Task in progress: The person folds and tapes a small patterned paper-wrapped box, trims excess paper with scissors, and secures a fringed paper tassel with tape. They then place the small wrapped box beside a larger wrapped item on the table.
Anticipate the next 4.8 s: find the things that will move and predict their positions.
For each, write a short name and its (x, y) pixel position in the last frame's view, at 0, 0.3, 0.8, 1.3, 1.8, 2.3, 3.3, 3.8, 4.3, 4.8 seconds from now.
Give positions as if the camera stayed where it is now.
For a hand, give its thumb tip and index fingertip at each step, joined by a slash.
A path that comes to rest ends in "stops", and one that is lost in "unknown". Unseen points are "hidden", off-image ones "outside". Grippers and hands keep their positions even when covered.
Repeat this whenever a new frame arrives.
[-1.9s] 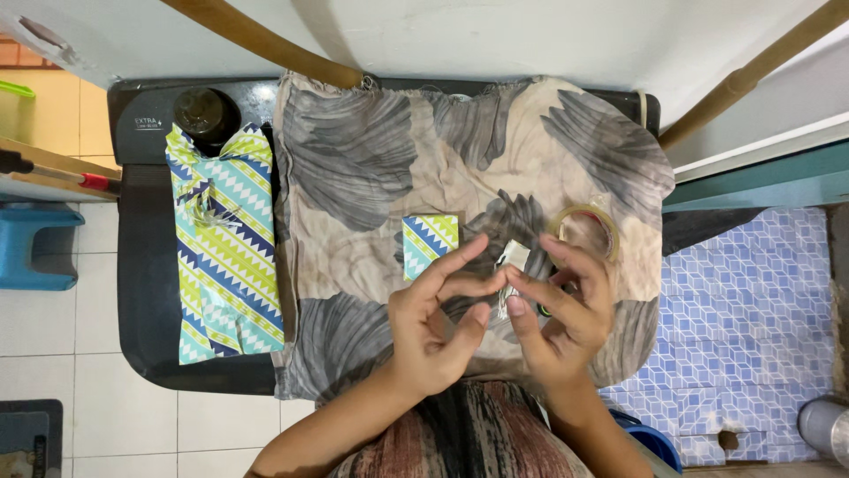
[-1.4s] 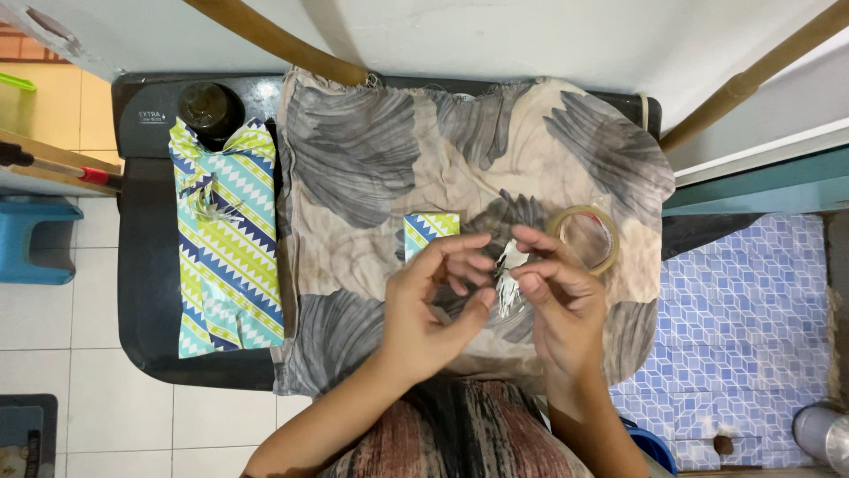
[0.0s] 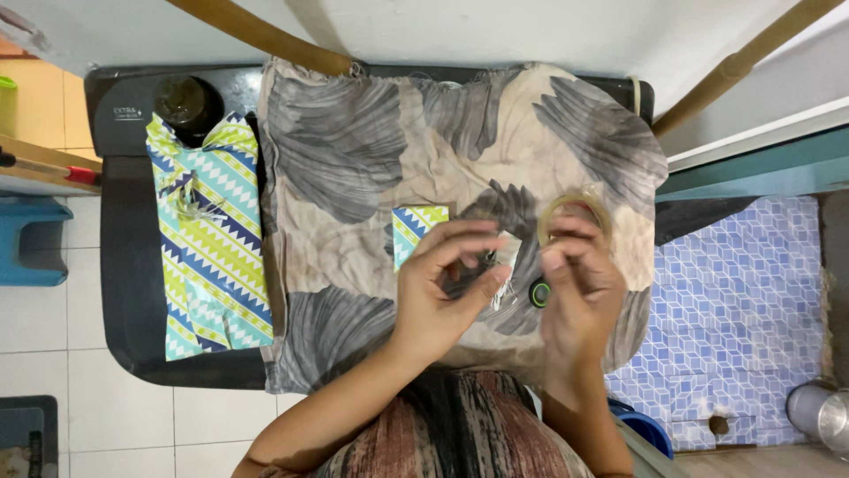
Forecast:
fringed paper tassel: (503, 268) (504, 270) (521, 265) (517, 291) (513, 303) (507, 305) (504, 313) (508, 310) (504, 305) (510, 270)
left hand: (505, 275)/(498, 245) (500, 250)/(511, 226) (508, 259)/(503, 250) (497, 281)/(498, 260) (493, 299)/(497, 280) (492, 303)/(493, 283) (484, 301)/(479, 287) (490, 301)/(481, 287) (487, 290)/(479, 267) (495, 298)/(493, 273)
right hand: (545, 254)/(543, 256) (552, 259)/(552, 250) (553, 265)/(550, 260) (539, 295)/(539, 290) (528, 292)/(527, 289) (519, 290)/(524, 288) (565, 309)/(568, 271) (517, 277)/(523, 272) (516, 275)/(518, 268) (534, 268)/(546, 265)

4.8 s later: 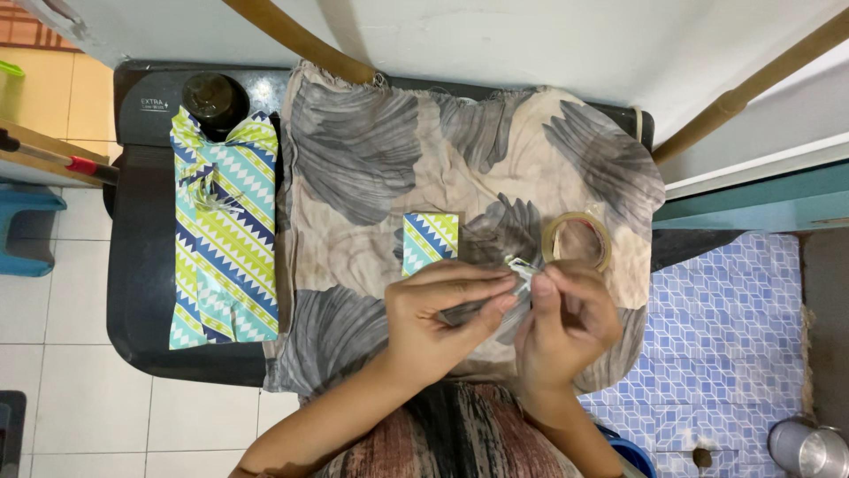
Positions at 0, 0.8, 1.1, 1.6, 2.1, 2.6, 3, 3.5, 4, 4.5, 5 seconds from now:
small patterned paper-wrapped box: (430, 243) (430, 243) (430, 243) (430, 243) (438, 251) (451, 261) (472, 272) (468, 274) (465, 276) (462, 280) (456, 282)
fringed paper tassel: (520, 279) (489, 288) (467, 299) (463, 282) (472, 283) (496, 314) (497, 325) (493, 310) (494, 311) (481, 312) (474, 313)
left hand: (506, 304)/(506, 280) (466, 292)/(466, 278) (456, 291)/(455, 277) (449, 294)/(455, 271) (434, 261)/(405, 219) (451, 283)/(430, 230) (470, 293)/(451, 249) (462, 291)/(449, 237) (458, 294)/(452, 247) (475, 299)/(456, 251) (466, 287)/(454, 253)
right hand: (542, 278)/(553, 276) (508, 297)/(514, 264) (477, 290)/(477, 271) (474, 282)/(481, 280) (494, 261)/(490, 249) (525, 287)/(523, 278) (515, 296)/(524, 271) (512, 286)/(524, 276) (511, 281)/(520, 273) (498, 278)/(508, 277) (512, 284)/(520, 247)

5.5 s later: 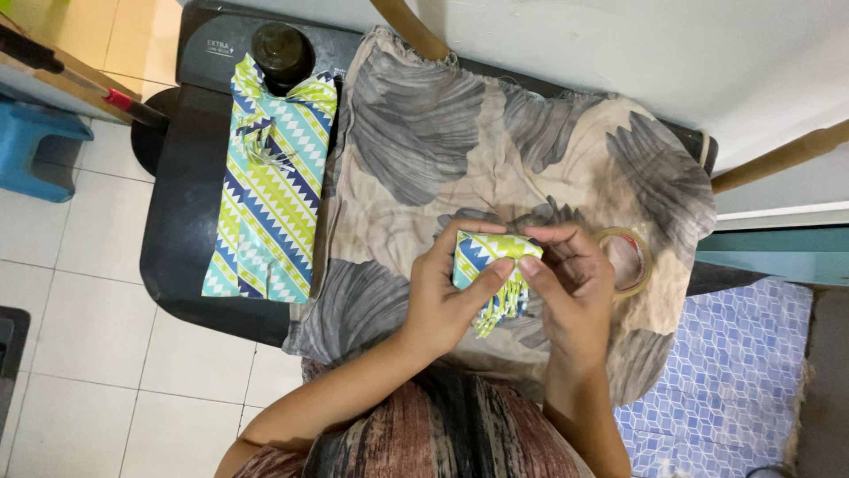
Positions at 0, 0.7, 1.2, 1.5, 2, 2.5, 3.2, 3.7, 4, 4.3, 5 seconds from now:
small patterned paper-wrapped box: (495, 266) (467, 241) (497, 264) (507, 268) (495, 260) (489, 271) (471, 281) (469, 280) (468, 279) (466, 276) (463, 269)
fringed paper tassel: (505, 295) (486, 260) (514, 279) (524, 283) (521, 265) (520, 277) (498, 295) (502, 293) (502, 290) (498, 285) (490, 281)
black and green scissors: (594, 307) (594, 307) (594, 307) (598, 303) (595, 321) (596, 309) (518, 288) stops
left hand: (506, 264)/(499, 235) (478, 227)/(469, 208) (504, 256)/(500, 230) (509, 257)/(503, 233) (484, 245)/(484, 219) (472, 253)/(472, 220) (481, 258)/(481, 222) (485, 262)/(480, 226) (485, 261)/(480, 227) (483, 257)/(476, 226) (472, 260)/(460, 229)
right hand: (526, 262)/(532, 233) (508, 275)/(527, 253) (545, 309)/(570, 294) (554, 315)/(579, 306) (592, 347)/(601, 311) (587, 328)/(587, 306) (558, 265)/(550, 253) (533, 290)/(537, 286) (549, 280)/(544, 278) (550, 268)/(547, 270) (576, 260)/(568, 261)

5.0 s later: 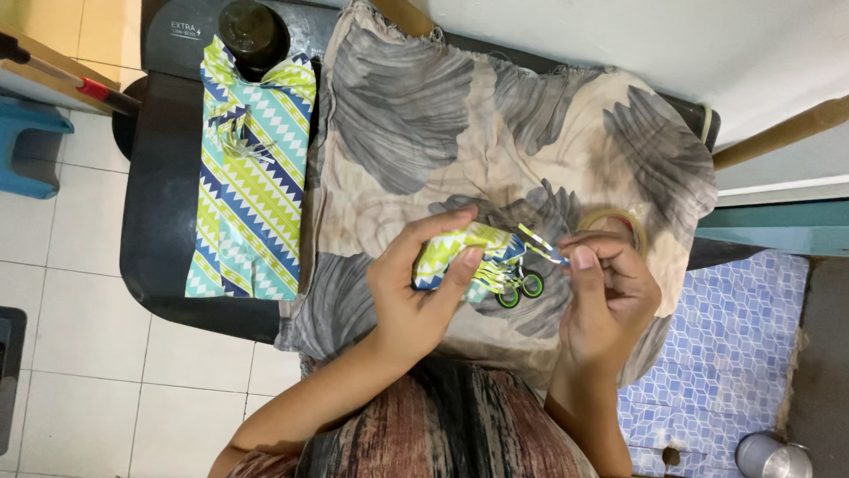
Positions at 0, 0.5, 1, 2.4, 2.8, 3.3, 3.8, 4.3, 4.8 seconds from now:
small patterned paper-wrapped box: (467, 260) (472, 261) (480, 262) (484, 233) (474, 237) (474, 242) (466, 240) (490, 248) (483, 247)
fringed paper tassel: (495, 272) (493, 270) (506, 274) (510, 237) (509, 237) (507, 233) (499, 229) (520, 244) (521, 250)
black and green scissors: (513, 280) (513, 280) (513, 280) (513, 280) (514, 273) (572, 253) (533, 324) (520, 311) (519, 308)
small patterned paper scrap: (543, 246) (549, 242) (636, 213) (618, 195) stops
left hand: (476, 252)/(463, 219) (460, 234)/(466, 203) (481, 251)/(478, 206) (477, 228)/(463, 187) (462, 237)/(440, 202) (455, 241)/(428, 215) (445, 247)/(434, 216) (477, 265)/(478, 242) (476, 259)/(463, 230)
right hand: (585, 247)/(577, 249) (594, 249)/(571, 249) (640, 230)/(644, 224) (567, 251)/(577, 236) (503, 289)/(532, 258) (573, 291)/(583, 249) (544, 344)/(541, 308) (515, 327)/(526, 295) (505, 314)/(533, 269)

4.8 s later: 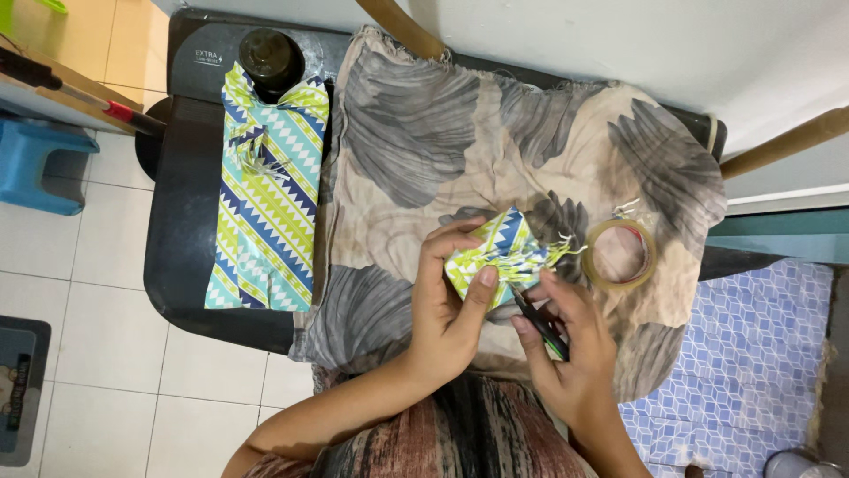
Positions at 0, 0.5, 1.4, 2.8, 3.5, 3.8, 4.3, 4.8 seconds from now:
small patterned paper-wrapped box: (496, 258) (495, 253) (509, 255) (511, 254) (511, 256) (512, 257) (513, 261) (519, 265)
fringed paper tassel: (533, 260) (516, 254) (514, 269) (517, 267) (519, 267) (522, 268) (523, 270) (527, 284)
black and green scissors: (533, 316) (530, 310) (523, 320) (530, 328) (536, 324) (540, 320) (537, 328) (539, 337)
left hand: (490, 269)/(477, 241) (495, 273)/(486, 251) (497, 280)/(497, 234) (501, 268)/(502, 230) (500, 272)/(501, 236) (504, 272)/(507, 240) (504, 272)/(504, 238) (505, 282)/(505, 241)
right hand: (519, 322)/(546, 278) (516, 316)/(522, 272) (543, 313)/(526, 285) (517, 302)/(520, 271) (548, 309)/(522, 277) (556, 310)/(526, 274) (548, 322)/(514, 277) (556, 323)/(520, 287)

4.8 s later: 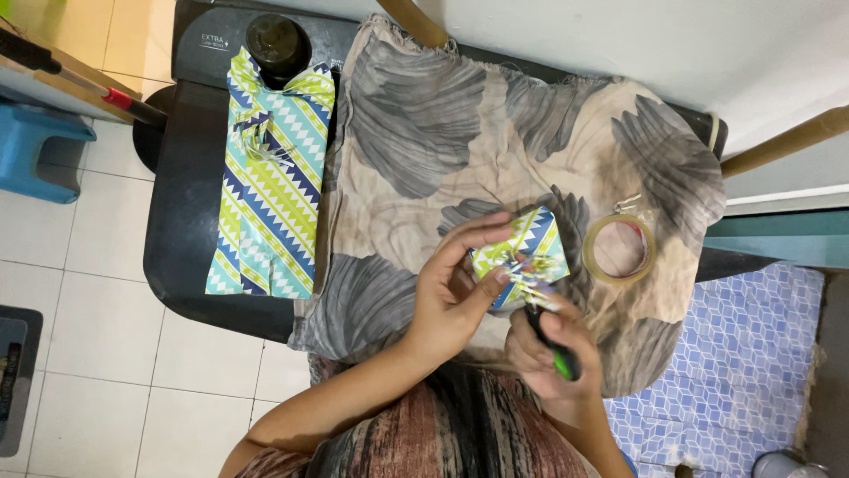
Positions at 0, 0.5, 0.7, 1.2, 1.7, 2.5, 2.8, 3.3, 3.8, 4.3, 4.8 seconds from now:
small patterned paper-wrapped box: (521, 258) (515, 255) (504, 258) (495, 244) (494, 239) (485, 245) (481, 254) (484, 245) (472, 255) (497, 260) (559, 192)
fringed paper tassel: (528, 278) (510, 287) (504, 279) (500, 260) (507, 257) (521, 235) (504, 263) (503, 263) (484, 267) (506, 278) (563, 218)
black and green scissors: (543, 327) (535, 317) (533, 310) (527, 309) (523, 308) (583, 280) (587, 299) (545, 279) (527, 254) (528, 298) (528, 298)
left hand: (507, 274)/(508, 234) (486, 286)/(504, 266) (485, 277)/(492, 252) (484, 261)/(484, 239) (486, 256)/(493, 225) (478, 245)/(463, 202) (476, 234)/(472, 201) (500, 231)/(496, 186) (490, 227)/(488, 191) (526, 228)/(518, 176) (515, 225)/(515, 145)
right hand: (556, 316)/(521, 280) (563, 308)/(510, 264) (575, 321)/(502, 260) (513, 289)/(514, 246) (520, 287)/(507, 266) (600, 278)/(576, 221) (595, 288)/(589, 252) (527, 289)/(528, 268) (530, 281)/(530, 237) (526, 267)/(528, 219) (597, 210)/(630, 157)

